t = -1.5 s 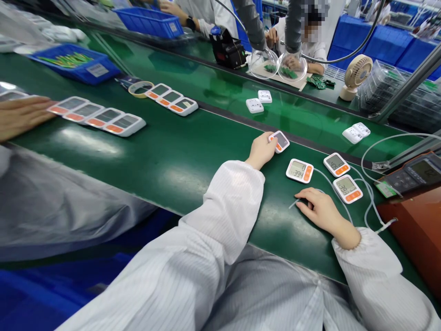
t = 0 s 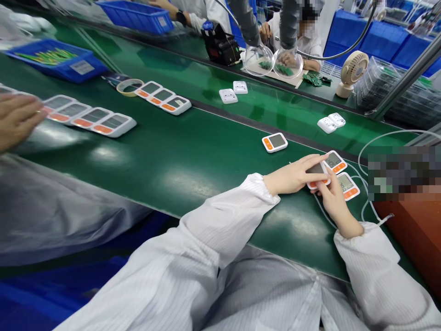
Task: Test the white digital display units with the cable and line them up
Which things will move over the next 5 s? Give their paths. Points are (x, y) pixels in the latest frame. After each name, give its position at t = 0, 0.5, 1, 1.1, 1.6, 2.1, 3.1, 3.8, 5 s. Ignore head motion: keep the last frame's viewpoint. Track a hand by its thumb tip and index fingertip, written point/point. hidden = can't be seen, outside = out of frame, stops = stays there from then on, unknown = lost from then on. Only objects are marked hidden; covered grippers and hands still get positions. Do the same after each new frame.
white display unit with orange buttons: (318, 174) (322, 172) (315, 172) (314, 172) (305, 153) (300, 151) (276, 141) stops
white display unit with orange buttons: (347, 186) (347, 186) (347, 186) (347, 186) (347, 186) (347, 186) (341, 182) (323, 182) (297, 151)
branching translucent test cable: (324, 211) (324, 211) (324, 213) (324, 213) (321, 183) (326, 187) (326, 187) (326, 187) (352, 195)
left hand: (309, 179)/(330, 178) (326, 181)/(326, 165) (319, 164)/(322, 164) (320, 165)/(320, 164) (308, 161)/(306, 149) (296, 151)/(295, 144) (303, 167)/(301, 159) (326, 188)/(322, 183) (296, 154)/(288, 140)
right hand: (317, 178)/(319, 166) (328, 175)/(325, 167) (319, 178)/(315, 187) (317, 180)/(314, 190) (304, 194)/(300, 188) (304, 194)/(299, 191) (333, 183)/(343, 173) (335, 172)/(328, 176) (315, 184)/(313, 182)

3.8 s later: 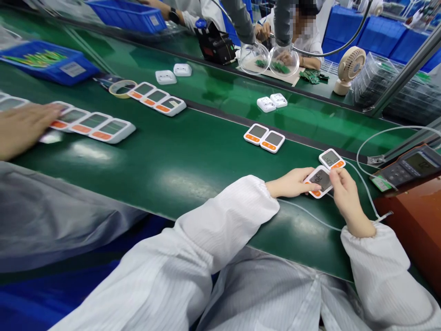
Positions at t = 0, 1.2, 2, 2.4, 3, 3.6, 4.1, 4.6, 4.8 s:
white display unit with orange buttons: (320, 181) (294, 150) stops
white display unit with orange buttons: (332, 159) (332, 159) (331, 161) (316, 164) (312, 171) (308, 163) stops
branching translucent test cable: (324, 222) (348, 193) (323, 197) (323, 197) (356, 189) (357, 194) (348, 185) stops
left hand: (324, 187)/(319, 182) (294, 153)/(285, 139) (314, 179)/(309, 182) (316, 164)/(317, 168) (316, 168)/(312, 175) (313, 172)/(310, 162) (304, 165)/(304, 149) (309, 174)/(309, 163) (305, 167)/(302, 156)
right hand: (333, 170)/(326, 175) (313, 183)/(311, 181) (325, 169)/(339, 158) (320, 178)/(326, 162) (320, 178)/(316, 181) (324, 177)/(325, 168) (336, 179)/(338, 170) (325, 178)/(330, 167) (319, 178)/(322, 168)

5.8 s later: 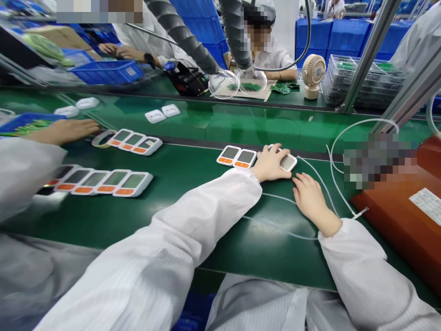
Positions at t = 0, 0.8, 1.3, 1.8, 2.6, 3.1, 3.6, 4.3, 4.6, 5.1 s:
white display unit with orange buttons: (229, 155) hidden hidden hidden (274, 112) (153, 124) stops
white display unit with orange buttons: (245, 159) (247, 159) (249, 159) (282, 130) (288, 113) (162, 127) stops
white display unit with orange buttons: (271, 154) (200, 140) (118, 124) stops
white display unit with orange buttons: (287, 163) (190, 137) (136, 123) stops
white display unit with orange buttons: (133, 184) (133, 184) (133, 184) (133, 184) (133, 184) (134, 182) (191, 172) (263, 160) (282, 164) (271, 168)
white display unit with orange buttons: (113, 181) (113, 181) (113, 181) (113, 181) (113, 181) hidden hidden (243, 156) stops
white display unit with orange buttons: (92, 181) (92, 181) (92, 181) (92, 181) (92, 181) hidden hidden (220, 154) stops
branching translucent test cable: (325, 188) (325, 188) (325, 188) (325, 188) (325, 188) (325, 188) (325, 188) (325, 188) (320, 181) (301, 187)
right hand: (295, 188)/(291, 179) (268, 217)/(268, 196) (271, 215)/(269, 196) (270, 214)/(268, 195) (270, 213)/(269, 195) (272, 212)/(271, 195) (274, 212)/(272, 195) (297, 193)/(298, 180) (322, 186)/(328, 174) (303, 201)/(303, 203)

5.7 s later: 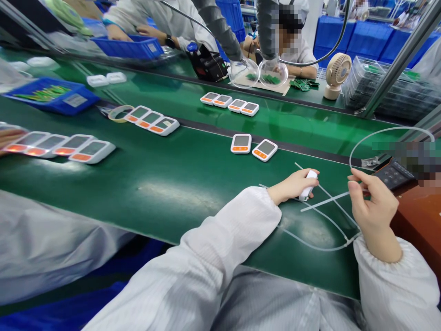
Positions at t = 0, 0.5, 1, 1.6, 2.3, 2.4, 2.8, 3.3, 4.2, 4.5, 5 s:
white display unit with orange buttons: (308, 185) (308, 187) (301, 181) (302, 180) (297, 179) (297, 181) (303, 190) stops
branching translucent test cable: (338, 197) (345, 171) (342, 213) (343, 174) (338, 174) (338, 176) (332, 221) (325, 216) stops
left hand: (319, 183)/(320, 174) (306, 197)/(322, 174) (305, 193)/(308, 174) (311, 175)/(319, 171) (298, 167)/(315, 167) (300, 169)/(314, 172) (308, 182)/(320, 187) (315, 177)/(322, 179) (316, 178)/(323, 179) (317, 180)/(324, 180) (319, 180)/(325, 182)
right hand: (351, 182)/(351, 170) (351, 180)/(348, 180) (332, 187)/(332, 180) (364, 178)/(367, 163) (347, 182)/(350, 189) (346, 183)/(348, 183) (327, 189)/(315, 176) (321, 188)/(318, 190) (321, 190)/(318, 193) stops

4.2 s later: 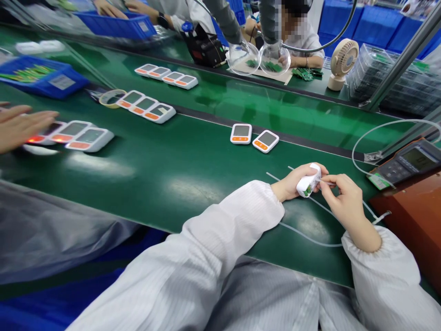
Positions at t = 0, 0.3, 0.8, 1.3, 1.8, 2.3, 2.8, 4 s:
white display unit with orange buttons: (309, 180) (309, 181) (309, 182) (310, 181) (310, 183) (310, 184) (311, 184) (324, 169)
left hand: (319, 171)/(326, 172) (320, 172)/(326, 173) (322, 173)/(328, 175) (321, 173)/(328, 174) (323, 174)/(328, 175) (323, 175)/(328, 176) (324, 176)/(325, 176) (328, 180)/(324, 154)
right hand: (323, 183)/(320, 186) (324, 182)/(321, 187) (323, 183)/(321, 188) (323, 183)/(320, 188) (322, 183)/(320, 188) (321, 185)/(320, 190) (320, 185)/(319, 191) (337, 171)/(332, 162)

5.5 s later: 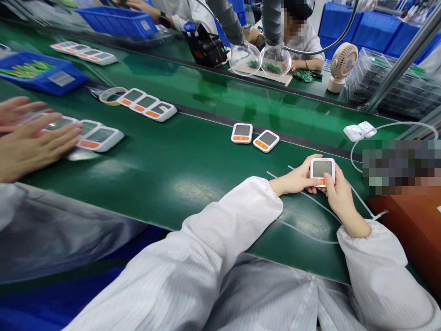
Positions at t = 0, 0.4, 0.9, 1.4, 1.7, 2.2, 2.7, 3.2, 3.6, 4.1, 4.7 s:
white display unit with orange buttons: (322, 172) (322, 172) (323, 172) (323, 172) (322, 170) (346, 168) (335, 166) (342, 165) (341, 160) stops
white display unit with orange buttons: (266, 141) (266, 141) (266, 141) (266, 141) (266, 141) (266, 141) (266, 141) (266, 141) (266, 141) (289, 151) (314, 166)
branching translucent test cable: (329, 211) (329, 211) (329, 211) (329, 211) (329, 211) (329, 211) (329, 211) (329, 211) (309, 187) (314, 168) (333, 206)
left hand: (328, 183)/(324, 158) (328, 183)/(324, 158) (328, 184)/(324, 158) (328, 184)/(324, 157) (328, 182)/(324, 155) (312, 167)/(317, 165) (310, 178)/(313, 173) (312, 180)/(314, 175) (307, 168)/(311, 167) (288, 160)/(290, 148) (311, 162)/(318, 154)
right hand: (325, 175)/(328, 163) (325, 175)/(328, 163) (325, 175)/(328, 163) (325, 175)/(328, 162) (326, 174)/(332, 161) (353, 173)/(357, 164) (344, 171)/(346, 166) (349, 170)/(353, 168) (315, 186)/(315, 184) (327, 182)/(315, 168) (333, 177)/(324, 167)

